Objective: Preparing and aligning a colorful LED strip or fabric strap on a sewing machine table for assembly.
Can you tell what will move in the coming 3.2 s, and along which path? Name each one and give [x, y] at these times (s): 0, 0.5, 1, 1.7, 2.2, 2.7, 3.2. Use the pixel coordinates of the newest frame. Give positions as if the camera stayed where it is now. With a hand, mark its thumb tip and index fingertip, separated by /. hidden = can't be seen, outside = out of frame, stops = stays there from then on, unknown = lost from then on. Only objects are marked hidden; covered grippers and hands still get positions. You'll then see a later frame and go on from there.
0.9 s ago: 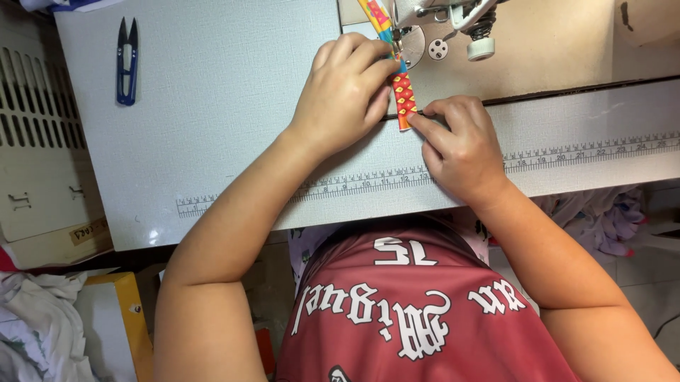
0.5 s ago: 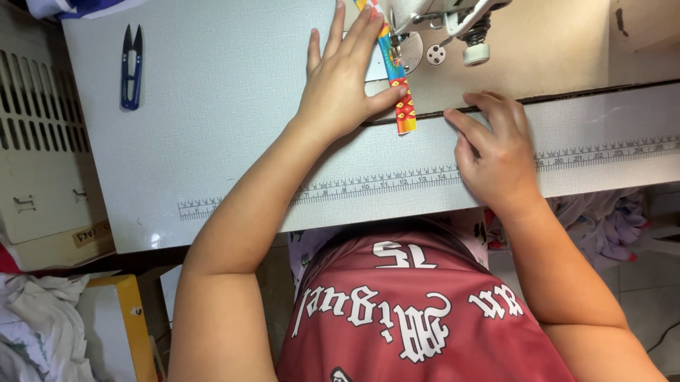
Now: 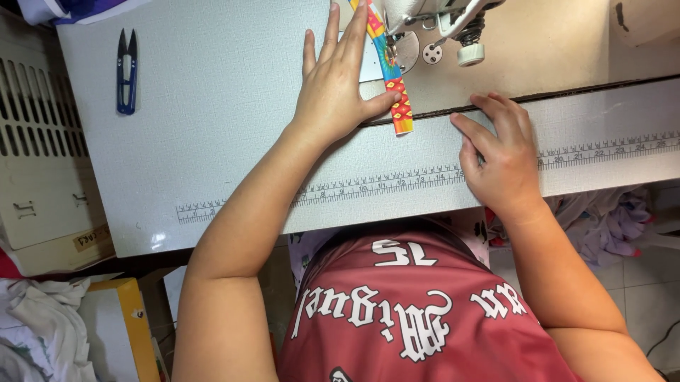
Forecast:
left hand: [401, 98]/[363, 5] [364, 65]/[362, 6] [355, 67]/[367, 12] [394, 93]/[369, 9] [374, 66]/[366, 10] [366, 61]/[371, 13] [363, 61]/[371, 14]
right hand: [474, 133]/[455, 118] [474, 133]/[455, 118] [471, 139]/[447, 119] [435, 138]/[401, 125] [432, 134]/[402, 127] stops

